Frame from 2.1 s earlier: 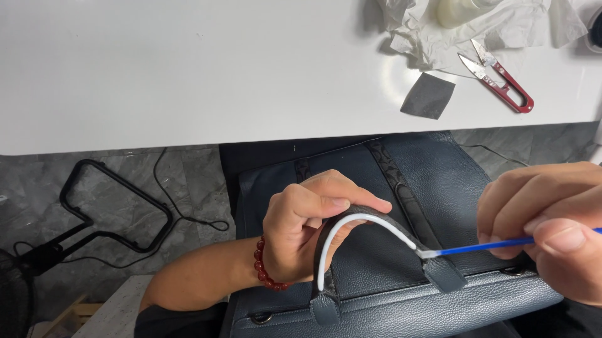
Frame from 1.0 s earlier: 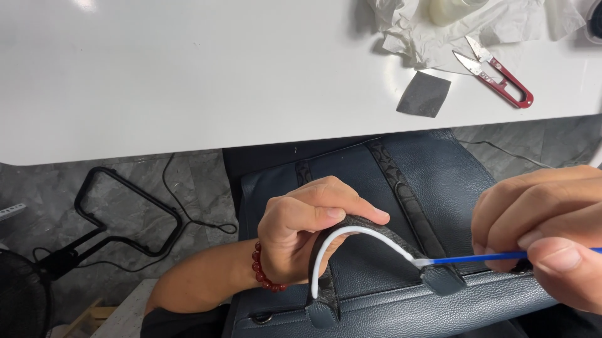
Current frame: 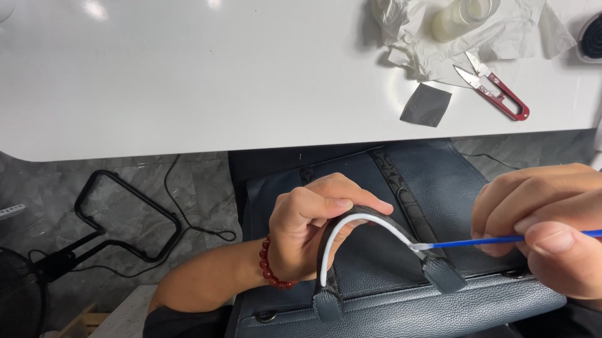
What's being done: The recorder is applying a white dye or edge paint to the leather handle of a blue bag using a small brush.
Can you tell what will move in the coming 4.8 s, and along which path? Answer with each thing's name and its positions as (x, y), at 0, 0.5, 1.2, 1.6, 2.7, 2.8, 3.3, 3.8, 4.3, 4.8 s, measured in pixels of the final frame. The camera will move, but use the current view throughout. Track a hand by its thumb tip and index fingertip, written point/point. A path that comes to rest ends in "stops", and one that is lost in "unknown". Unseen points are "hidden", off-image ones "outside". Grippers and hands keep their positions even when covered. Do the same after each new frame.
small blue applicator brush: (506, 239) (508, 248) (503, 243) (502, 239) (500, 243) (501, 246) (496, 250) (496, 251) (497, 256) (500, 259)
right hand: (541, 224)/(523, 244) (527, 230)/(518, 256) (523, 235)/(498, 251) (519, 231)/(496, 250) (534, 227)/(519, 246) (530, 226)/(517, 250) (521, 231)/(513, 256) (524, 231)/(516, 255) (523, 236)/(516, 263) (526, 245)/(519, 259)

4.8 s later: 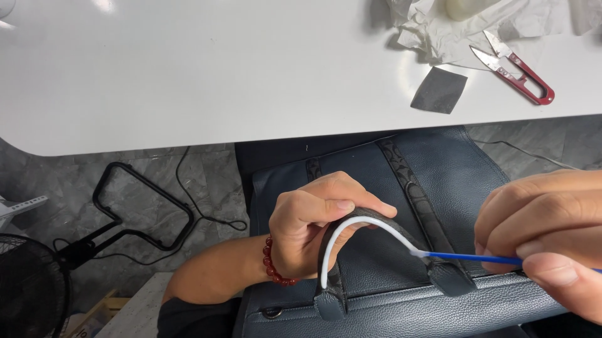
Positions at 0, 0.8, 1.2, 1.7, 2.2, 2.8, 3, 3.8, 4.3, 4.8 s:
small blue applicator brush: (506, 260) (507, 256) (508, 259) (512, 266) (514, 270) (509, 267) (505, 266) (506, 266) (513, 267) (510, 267)
blue leather bag with handle: (395, 247) (399, 245) (399, 246) (397, 248) (398, 248) (394, 246) (392, 245) (395, 243) (404, 236) (407, 233)
right hand: (534, 246)/(528, 259) (540, 243)/(534, 266) (542, 243)/(532, 271) (543, 247)/(534, 273) (540, 262)/(533, 275) (538, 258)/(534, 274) (541, 264)/(534, 273) (544, 266)/(534, 273) (553, 252)/(547, 266) (561, 262)/(548, 268)

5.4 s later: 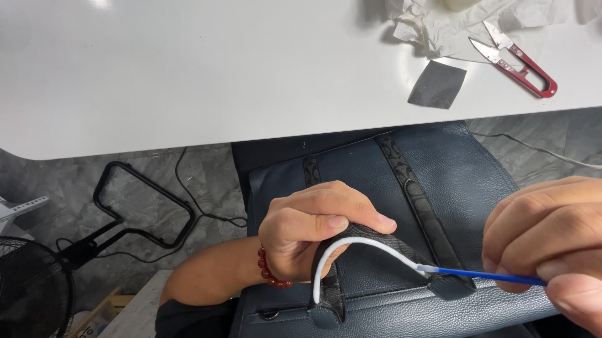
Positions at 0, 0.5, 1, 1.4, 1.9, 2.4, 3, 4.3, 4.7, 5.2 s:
small blue applicator brush: (508, 278) (504, 276) (518, 275) (521, 276) (524, 277) (527, 264) (518, 266) (518, 274) stops
blue leather bag with handle: (394, 247) (392, 252) (392, 266) (391, 273) (393, 280) (391, 278) (388, 266) stops
left hand: (360, 246)/(346, 222) (357, 247)/(343, 224) (356, 248)/(333, 226) (353, 240)/(331, 226) (350, 233)/(332, 226) (352, 238)/(331, 226) (355, 256)/(336, 230) (356, 251)/(338, 227) stops
right hand: (554, 274)/(543, 276) (557, 277)/(547, 280) (542, 265)/(531, 285) (546, 268)/(527, 285) (540, 266)/(513, 281) (561, 262)/(542, 266) (556, 254)/(536, 252) (555, 251)/(535, 275) (551, 253)/(536, 273) (553, 255)/(541, 284)

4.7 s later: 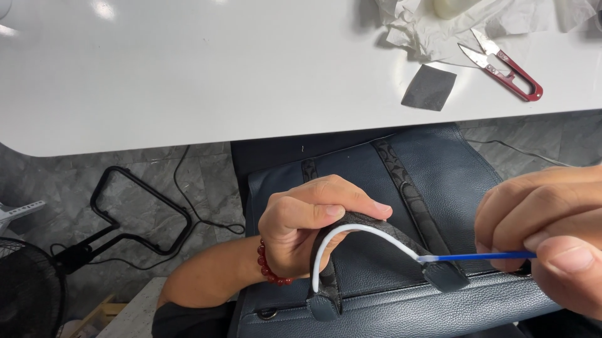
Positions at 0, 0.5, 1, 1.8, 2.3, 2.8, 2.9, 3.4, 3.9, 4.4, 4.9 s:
small blue applicator brush: (509, 255) (511, 257) (521, 241) (505, 222) (507, 227) (509, 226) (510, 225) (513, 230) (509, 232) (511, 239) (511, 245)
blue leather bag with handle: (388, 245) (388, 247) (388, 261) (383, 258) (380, 256) stops
left hand: (356, 238)/(341, 211) (358, 237)/(340, 212) (350, 223)/(330, 207) (352, 218)/(331, 204) (351, 220)/(331, 205) (352, 219)/(330, 204) (352, 220)/(331, 205) (353, 220)/(331, 204) (351, 223)/(330, 207) stops
right hand: (539, 232)/(527, 254) (541, 234)/(532, 266) (546, 227)/(532, 240) (524, 198)/(522, 205) (530, 202)/(528, 205) (538, 206)/(520, 229) (540, 204)/(521, 223) (539, 208)/(525, 224) (531, 220)/(530, 209) (506, 232)/(527, 220) (540, 218)/(531, 247)

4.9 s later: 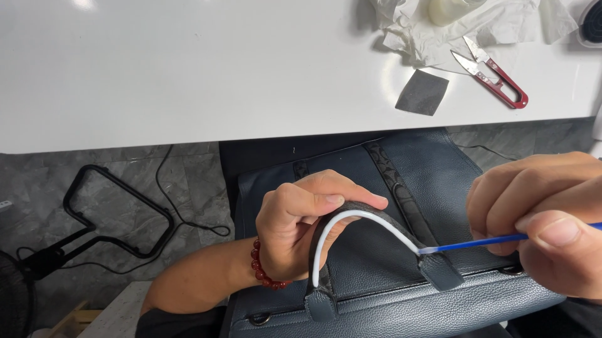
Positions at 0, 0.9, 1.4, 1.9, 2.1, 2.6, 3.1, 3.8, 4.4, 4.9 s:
small blue applicator brush: (509, 238) (506, 236) (509, 245) (508, 240) (507, 237) (508, 246) (506, 248) (506, 246) (502, 199) (501, 199)
right hand: (539, 211)/(527, 241) (537, 222)/(526, 219) (512, 229)/(529, 231) (509, 227)/(526, 226) (520, 224)/(528, 225) (511, 229)/(531, 231) (511, 230)/(526, 241) (518, 234)/(527, 236) (528, 173)/(504, 190) (517, 172)/(504, 188)

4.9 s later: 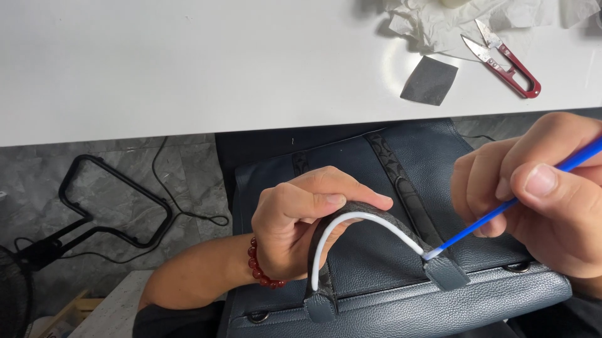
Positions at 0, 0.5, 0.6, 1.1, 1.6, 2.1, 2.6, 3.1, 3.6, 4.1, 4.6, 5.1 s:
small blue applicator brush: (511, 203) (510, 208) (510, 208) (512, 218) (508, 227) (507, 232) (507, 235) (508, 245) (506, 252) (506, 254) (504, 253) (503, 246)
blue leather bag with handle: (384, 242) (383, 241) (383, 241) (382, 239) (380, 237) (380, 236) (379, 236) (377, 237) stops
right hand: (530, 175)/(514, 191) (527, 177)/(514, 192) (529, 178)/(515, 193) (547, 177)/(528, 187) (555, 185)/(532, 192) (540, 192)/(522, 199) (534, 207)/(531, 203) (505, 233)/(523, 230) (504, 234)/(519, 234) (525, 232)/(516, 234) (549, 229)/(525, 241) (532, 226)/(518, 225)

